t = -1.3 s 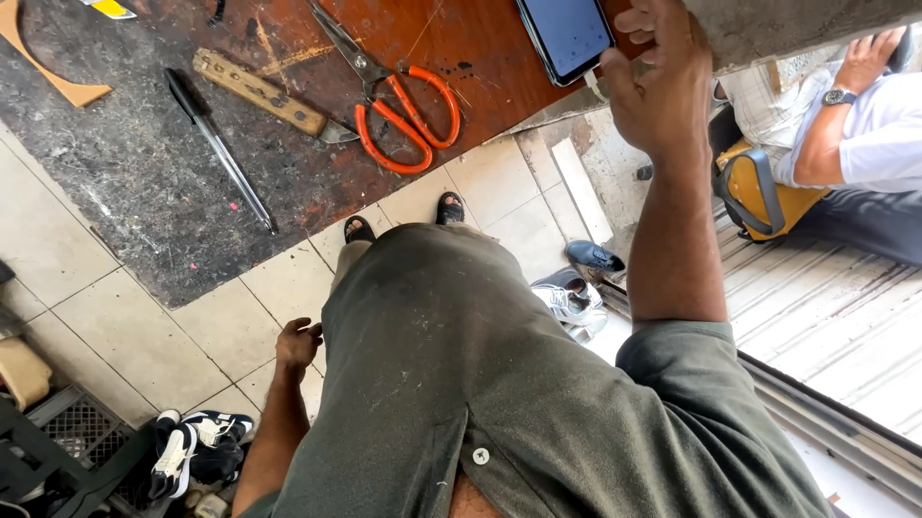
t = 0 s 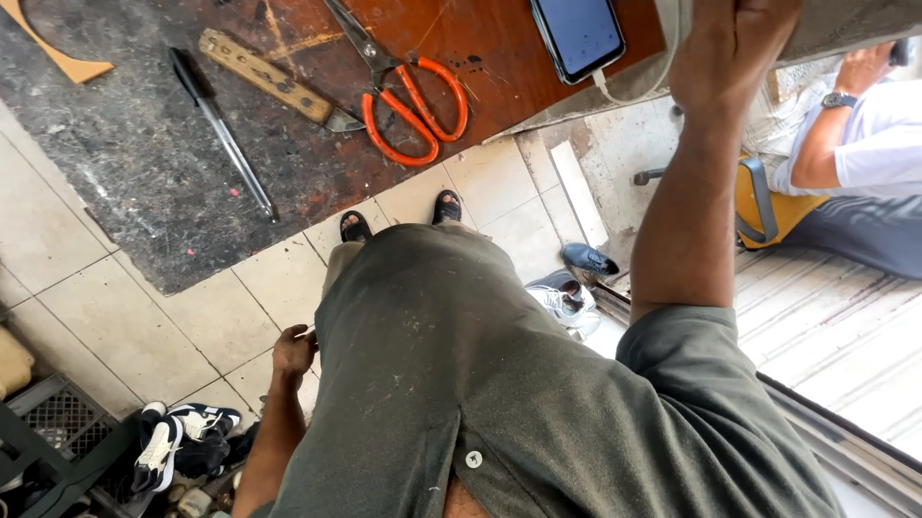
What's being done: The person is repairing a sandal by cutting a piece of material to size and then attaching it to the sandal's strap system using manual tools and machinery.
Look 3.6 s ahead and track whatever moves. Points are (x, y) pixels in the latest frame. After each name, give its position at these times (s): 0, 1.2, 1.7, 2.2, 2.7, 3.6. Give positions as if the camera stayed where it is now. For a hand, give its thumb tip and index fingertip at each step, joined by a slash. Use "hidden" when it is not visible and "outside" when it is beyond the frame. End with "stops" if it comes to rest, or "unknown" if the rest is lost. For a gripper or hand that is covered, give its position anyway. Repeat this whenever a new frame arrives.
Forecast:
right hand: outside/(730, 27) (570, 22)/outside unknown

